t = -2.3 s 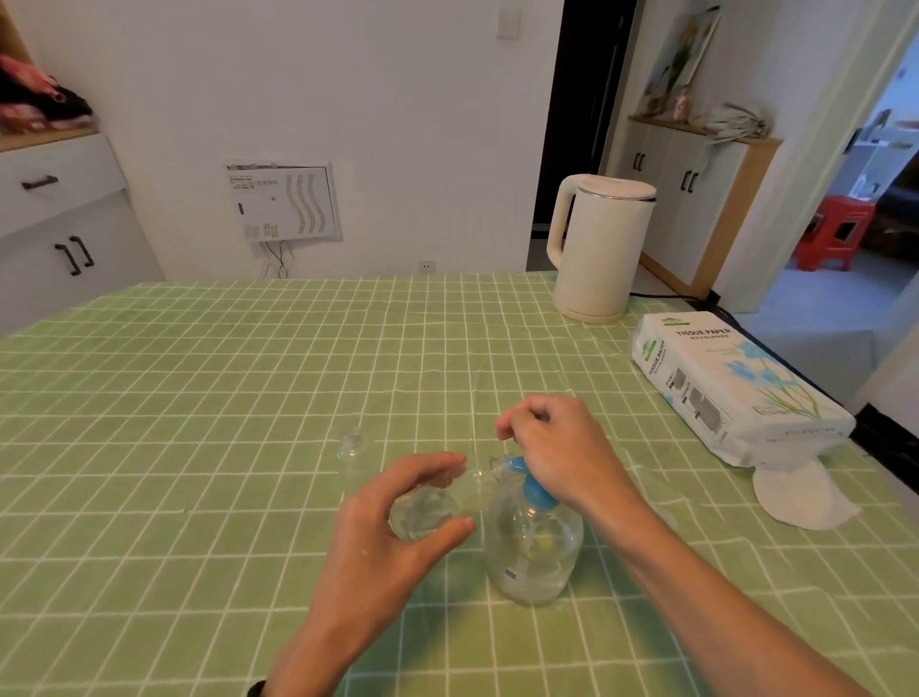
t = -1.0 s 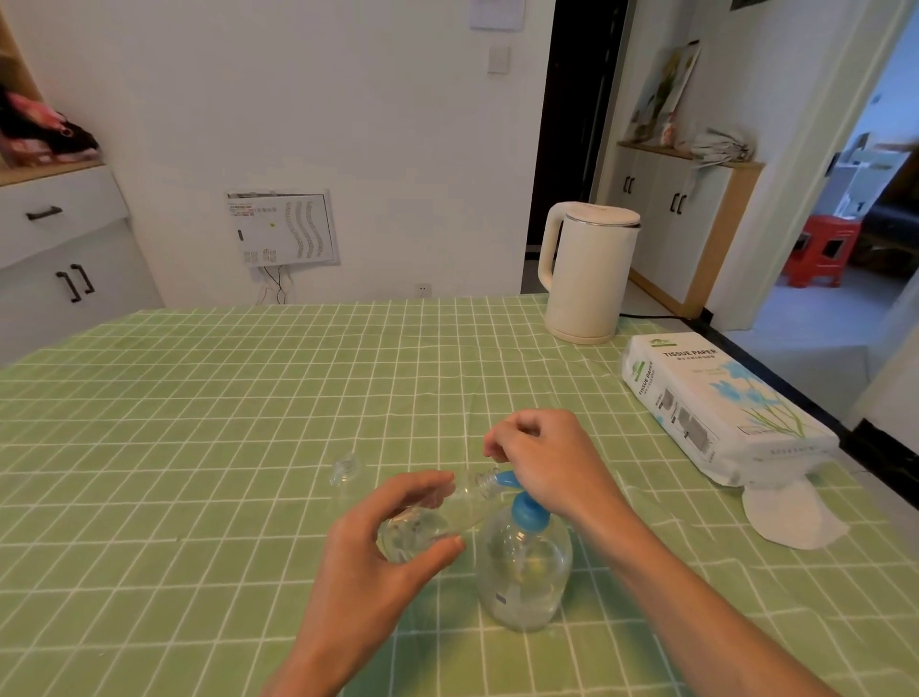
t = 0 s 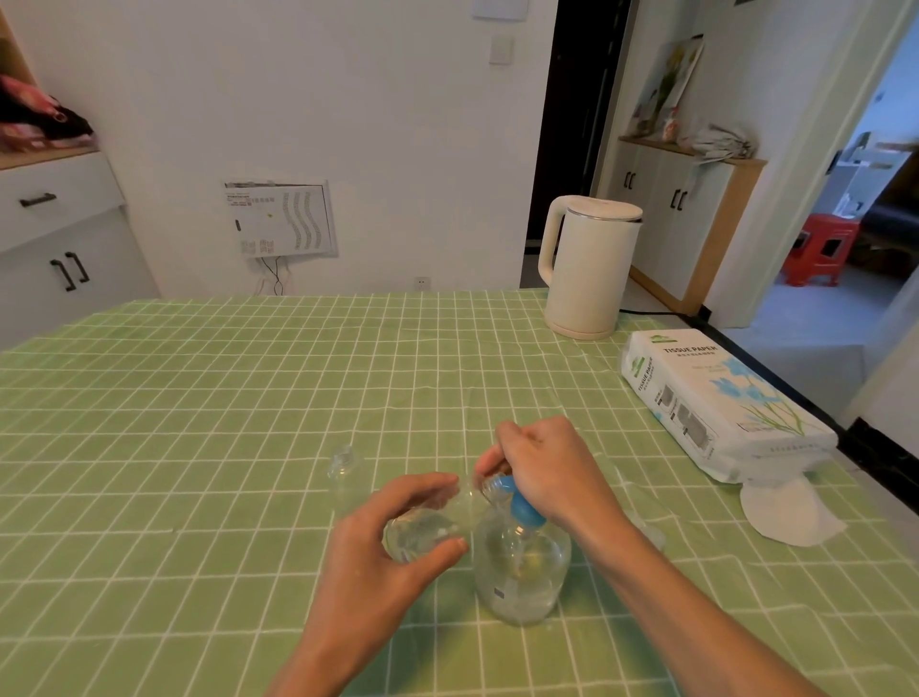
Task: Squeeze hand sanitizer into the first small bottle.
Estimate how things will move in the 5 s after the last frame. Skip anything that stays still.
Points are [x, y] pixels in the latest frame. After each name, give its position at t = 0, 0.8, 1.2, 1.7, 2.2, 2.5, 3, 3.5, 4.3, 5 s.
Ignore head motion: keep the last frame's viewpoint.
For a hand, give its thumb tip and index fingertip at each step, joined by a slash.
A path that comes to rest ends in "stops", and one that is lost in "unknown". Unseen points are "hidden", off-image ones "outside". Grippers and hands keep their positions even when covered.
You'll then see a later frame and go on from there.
right hand: [500, 424]/[473, 473] [493, 433]/[474, 464] [494, 414]/[479, 451] [497, 432]/[478, 460] [496, 431]/[478, 461] [499, 434]/[478, 465] [500, 407]/[476, 453] [495, 437]/[473, 459] stops

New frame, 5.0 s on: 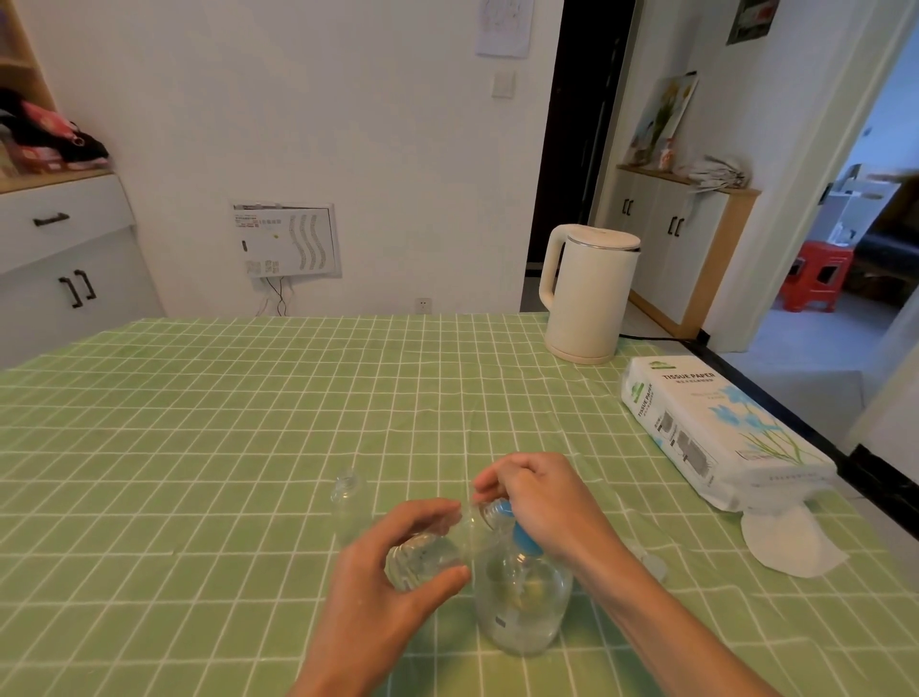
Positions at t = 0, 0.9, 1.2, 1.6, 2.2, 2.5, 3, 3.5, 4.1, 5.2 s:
left hand: [460, 578]/[455, 512] [454, 576]/[455, 512] [455, 578]/[455, 513] [456, 580]/[458, 519] [460, 588]/[458, 516] [466, 590]/[466, 519] [473, 595]/[460, 510] [471, 584]/[463, 504] [460, 581]/[462, 510] [472, 571]/[455, 504]
right hand: [502, 468]/[470, 486] [496, 461]/[473, 483] [499, 463]/[473, 487] [499, 469]/[473, 492] [500, 472]/[470, 492] [497, 466]/[480, 491] [497, 475]/[472, 500] [495, 467]/[471, 492] [494, 465]/[501, 497] [489, 461]/[475, 488]

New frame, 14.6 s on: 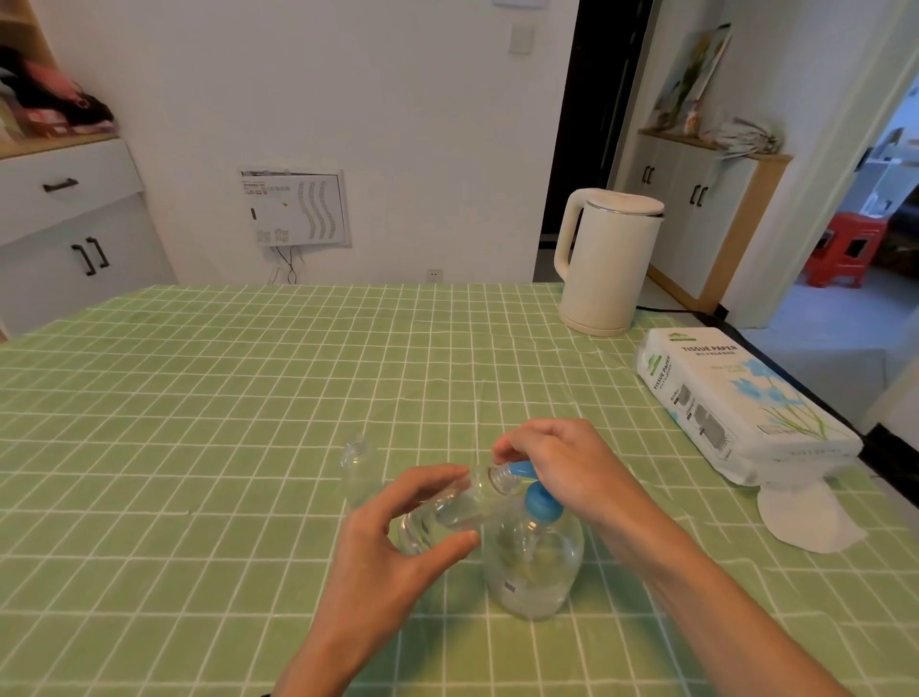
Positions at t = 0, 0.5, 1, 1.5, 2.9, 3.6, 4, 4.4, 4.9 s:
right hand: [508, 437]/[492, 459] [509, 455]/[479, 471] [512, 442]/[487, 458] [517, 450]/[488, 466] [519, 453]/[482, 467] [519, 452]/[484, 466] [520, 443]/[489, 459] [520, 452]/[484, 467] [515, 436]/[489, 459]

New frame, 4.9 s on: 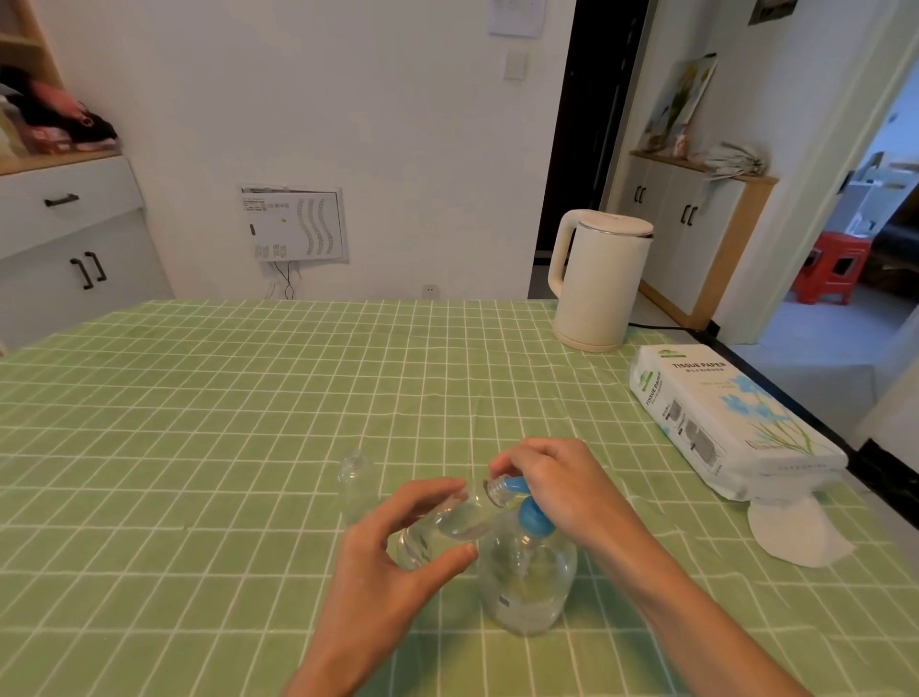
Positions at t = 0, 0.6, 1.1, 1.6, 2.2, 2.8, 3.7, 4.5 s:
right hand: [509, 452]/[484, 474] [510, 455]/[484, 477] [510, 469]/[476, 485] [509, 461]/[479, 476] [508, 457]/[483, 474] [514, 463]/[482, 478] [522, 452]/[489, 449] [523, 453]/[486, 452]

